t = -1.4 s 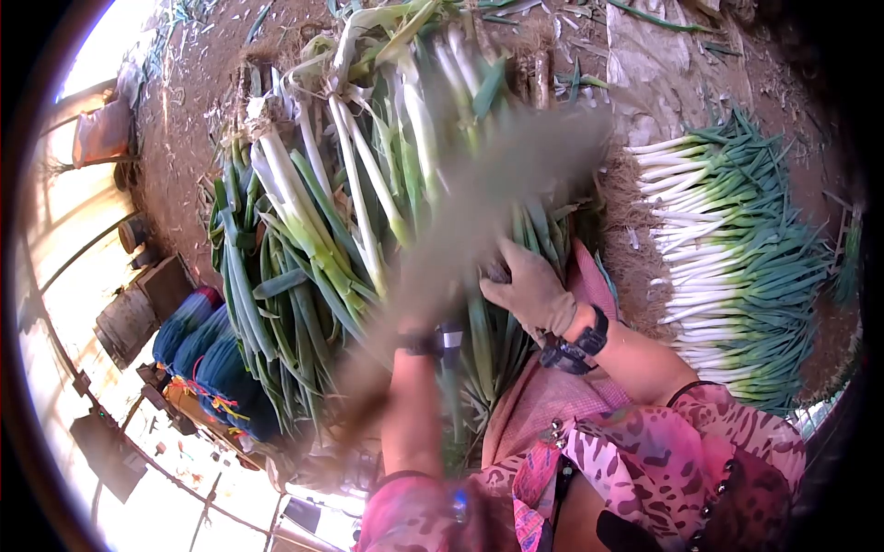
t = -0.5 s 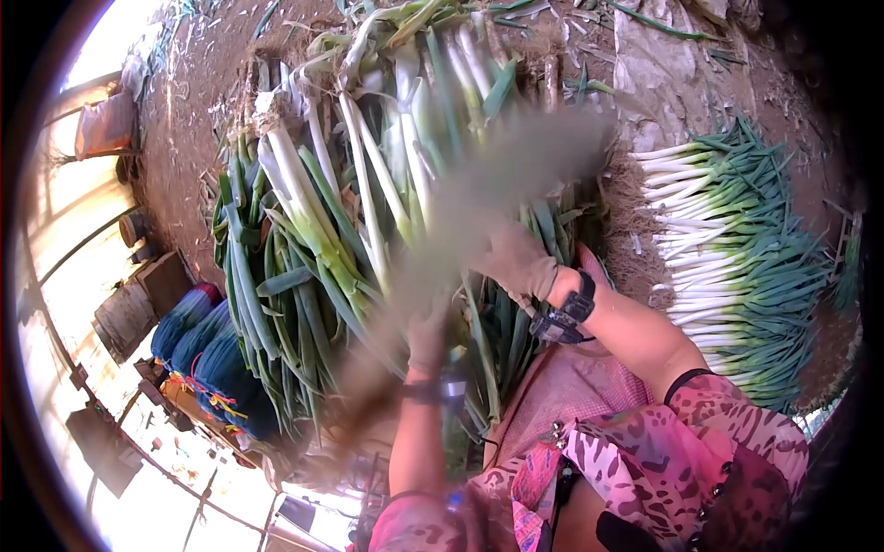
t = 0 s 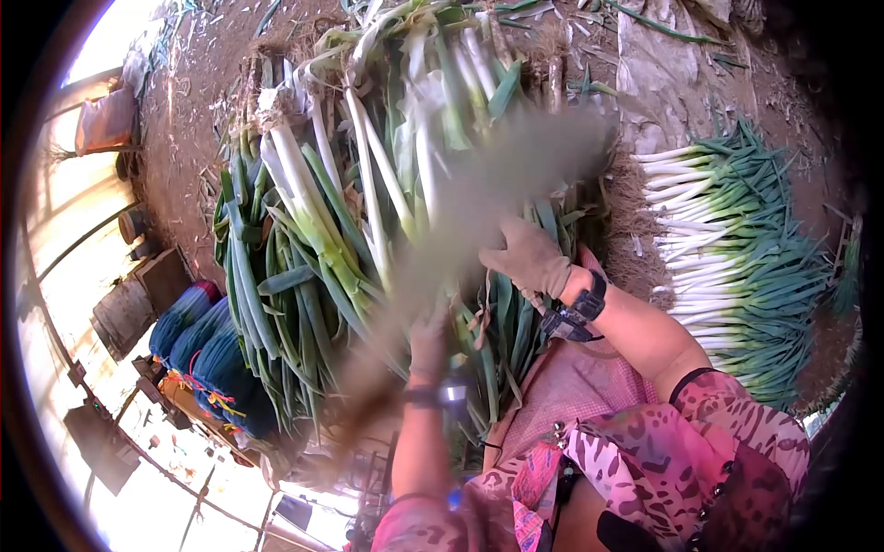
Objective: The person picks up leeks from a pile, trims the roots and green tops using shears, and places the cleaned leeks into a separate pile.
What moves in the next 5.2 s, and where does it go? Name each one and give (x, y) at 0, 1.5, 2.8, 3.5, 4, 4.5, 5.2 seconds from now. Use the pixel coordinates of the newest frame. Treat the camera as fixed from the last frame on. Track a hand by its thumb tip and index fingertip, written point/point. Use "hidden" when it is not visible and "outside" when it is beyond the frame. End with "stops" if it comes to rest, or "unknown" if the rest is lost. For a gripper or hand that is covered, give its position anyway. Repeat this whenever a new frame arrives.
bunch of peeled leeks: (309, 204) (334, 204) (490, 225) (370, 526) outside hidden hidden
left hand: (454, 313)/(449, 296) (377, 259)/(353, 259) (366, 223)/(365, 215) (357, 525)/(370, 481) unknown
right hand: (487, 247)/(492, 222) (370, 228)/(383, 224) (485, 232)/(456, 223) outside/(405, 551) outside unknown

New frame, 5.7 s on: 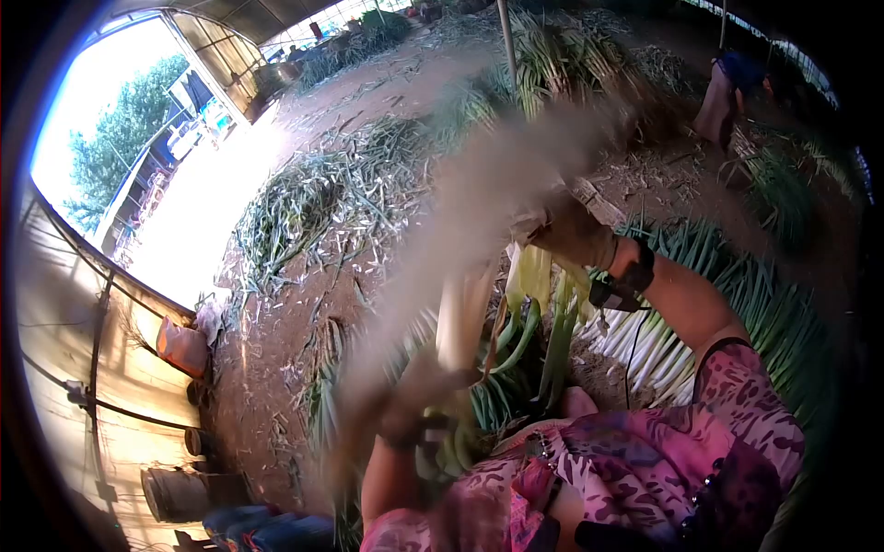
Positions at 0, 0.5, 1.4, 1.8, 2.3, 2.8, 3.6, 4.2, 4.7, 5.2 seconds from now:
bunch of peeled leeks: (459, 338) (419, 350) (463, 335) (476, 319) (487, 331) (413, 336) (450, 353) (469, 338) (491, 341) (490, 349)
clump of leek skins: (536, 269) (646, 143) (459, 276) (506, 268) (522, 276) (592, 279) (317, 207) hidden hidden hidden
left hand: (476, 374)/(473, 355) (438, 386)/(433, 379) (487, 343)/(456, 333) (497, 356)/(466, 345) (501, 373)/(479, 342) (435, 367)/(424, 354) (463, 397)/(453, 377) (472, 393)/(467, 375) (493, 398)/(484, 363) (502, 385)/(482, 362)
right hand: (511, 238)/(499, 219) (653, 139)/(646, 123) (454, 290)/(457, 244) (484, 274)/(479, 263) (511, 272)/(505, 255) (623, 313)/(630, 309) (454, 301)/(451, 292) (495, 264)/(500, 258) (509, 262)/(523, 260) (475, 312)/(468, 262)

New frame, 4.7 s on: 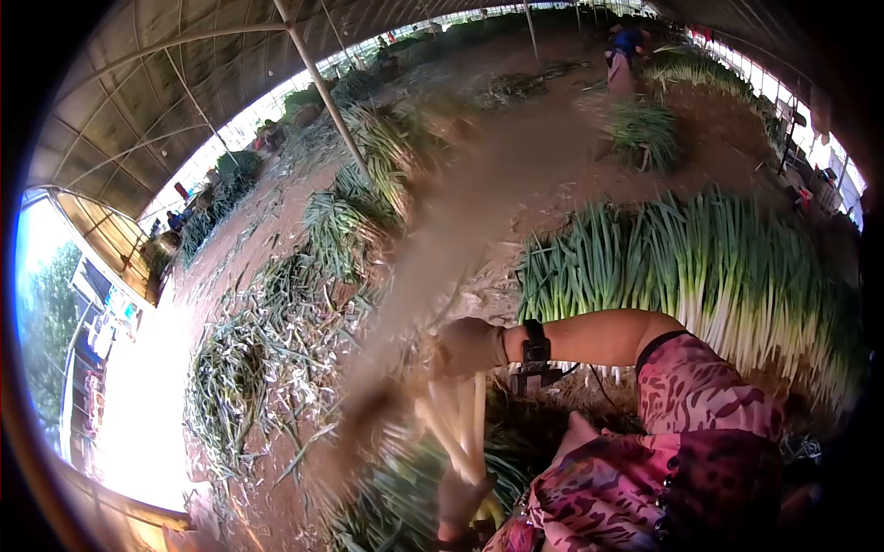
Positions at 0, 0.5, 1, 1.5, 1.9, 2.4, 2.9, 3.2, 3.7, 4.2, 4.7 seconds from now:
bunch of peeled leeks: (463, 435) (467, 441) (486, 437) (434, 433) (435, 412) (471, 401) (582, 365) (648, 223) (680, 288) (657, 290) (644, 304)
left hand: (496, 476)/(470, 453) (497, 462)/(467, 452) (510, 463)/(478, 458) (466, 463)/(448, 449) (465, 440)/(455, 428) (490, 419)/(484, 410) (581, 398)/(579, 388) (647, 230)/(635, 207) (584, 392)/(585, 392) (575, 442)/(569, 442) (573, 438)/(569, 442)
right hand: (439, 363)/(449, 354) (434, 422)/(404, 383) (447, 389)/(435, 380) (447, 248)/(455, 250) (442, 348)/(444, 350) (484, 278)/(480, 232) (576, 374)/(570, 362) (654, 223)/(654, 214) (660, 308)/(668, 310) (649, 315)/(664, 308) (630, 259)/(639, 255)

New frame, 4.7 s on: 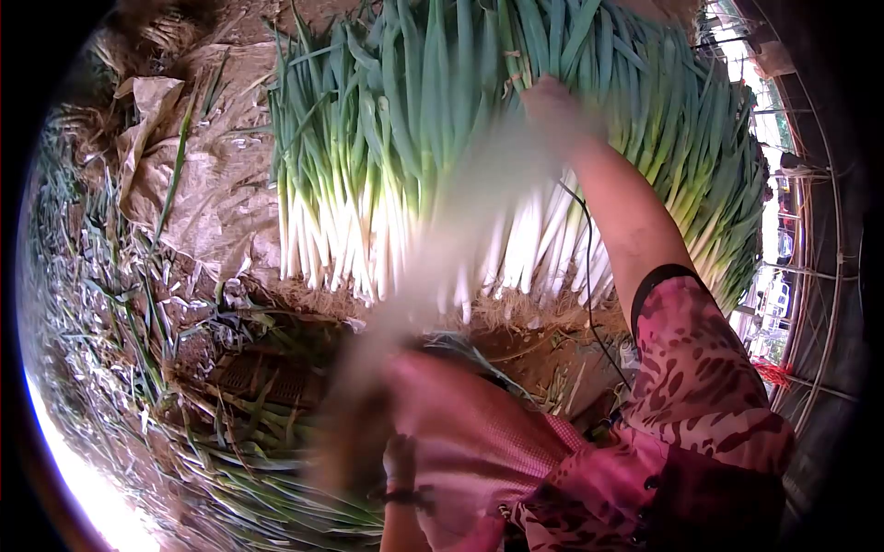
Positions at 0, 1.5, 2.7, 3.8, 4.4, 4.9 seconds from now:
hand tool with hose: hidden hidden hidden (265, 530) (256, 498) (267, 517)
thick leek: hidden hidden hidden (231, 496) (231, 496) (235, 527)
left hand: (411, 438)/(406, 437) (492, 478)/(495, 470) (368, 450)/(368, 441) outside (270, 501)/(262, 503) (259, 538)/(261, 530)
right hand: (515, 92)/(533, 85) (370, 355)/(371, 340) (299, 341)/(305, 327) (271, 544)/(266, 527) (275, 517)/(266, 497) (285, 533)/(267, 514)

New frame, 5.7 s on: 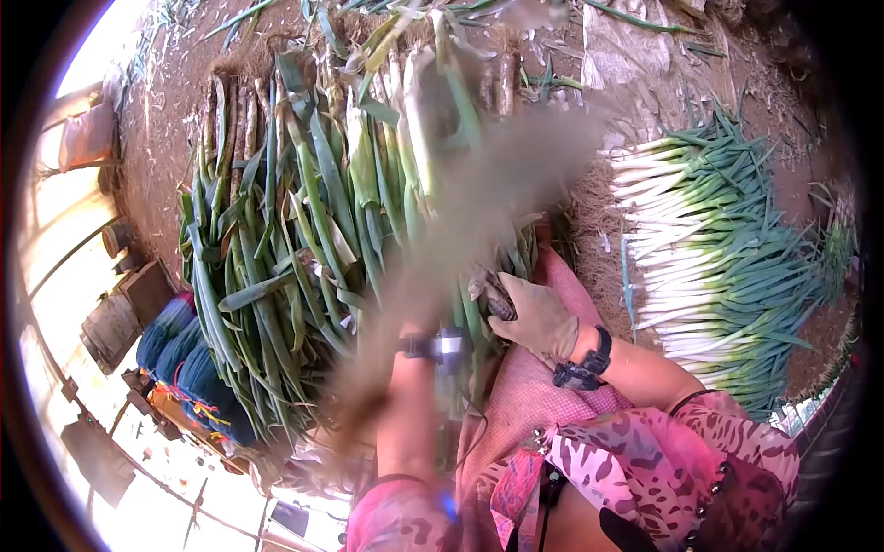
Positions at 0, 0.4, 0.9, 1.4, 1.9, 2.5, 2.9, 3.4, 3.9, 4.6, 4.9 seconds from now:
hand tool with hose: (492, 294) (493, 279) (495, 259) (477, 255) (487, 256) (489, 258) (462, 280) (463, 260) (447, 245) (451, 237) (453, 234)
thick leek: (425, 172) (424, 177) (309, 205) (281, 215) stops
loose leek leaves: (362, 159) (362, 159) (362, 159) (366, 146) (330, 186) hidden hidden hidden hidden hidden hidden
slender leek: hidden hidden hidden hidden hidden hidden (385, 180) (397, 187) (390, 197) (405, 209) (406, 167)
left hand: (430, 248)/(441, 255) (443, 253)/(441, 251) (350, 312)/(355, 306) (394, 193)/(366, 190) (356, 225)/(362, 221) (227, 79)/(221, 62) (415, 226)/(394, 221) (421, 239)/(420, 235) (417, 247)/(420, 257) (459, 291)/(445, 284) (394, 220)/(370, 208)
right hand: (494, 318)/(501, 283) (446, 190)/(459, 169) (499, 288)/(506, 243) (473, 279)/(484, 251) (487, 297)/(492, 263) (492, 296)/(501, 270) (468, 310)/(474, 285) (454, 276)/(464, 254) (436, 263)/(450, 242) (422, 222)/(435, 205) (444, 240)/(454, 220)

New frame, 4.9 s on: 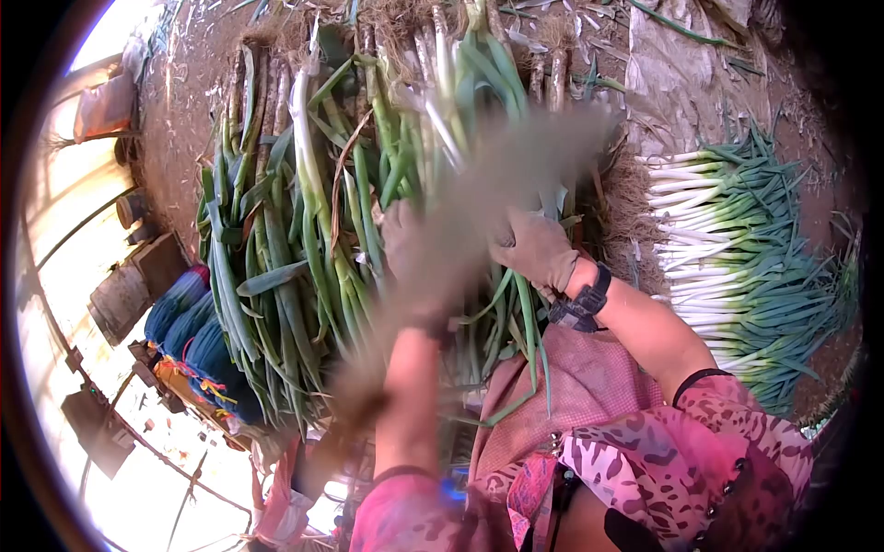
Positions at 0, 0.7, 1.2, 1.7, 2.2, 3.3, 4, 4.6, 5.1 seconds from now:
hand tool with hose: (501, 235) (508, 311) (494, 283) (493, 265) hidden (526, 229) (529, 252) (509, 232) hidden
slender leek: (477, 193) (477, 193) (477, 193) (477, 193) (477, 193) (407, 182) (279, 235) stops
slender leek: (406, 179) (421, 179) (424, 195) (415, 207) (422, 217) (294, 226) stops
leafy leek: hidden hidden hidden hidden hidden (462, 128) (477, 138) (478, 146) (478, 148)
left hand: (441, 215)/(415, 199) (463, 258)/(456, 255) (456, 265)/(461, 266) (448, 304)/(445, 303) (458, 320)/(458, 316) (434, 219)/(427, 207) (509, 211)/(477, 210) (485, 262)/(457, 255) (490, 283)/(459, 272)
right hand: (493, 241)/(503, 220) (517, 345)/(520, 312) (487, 300)/(496, 275) (485, 284)/(495, 257) (440, 233)/(455, 215) (520, 231)/(506, 241) (528, 285)/(539, 262) (497, 245)/(510, 222) (475, 191)/(488, 170)

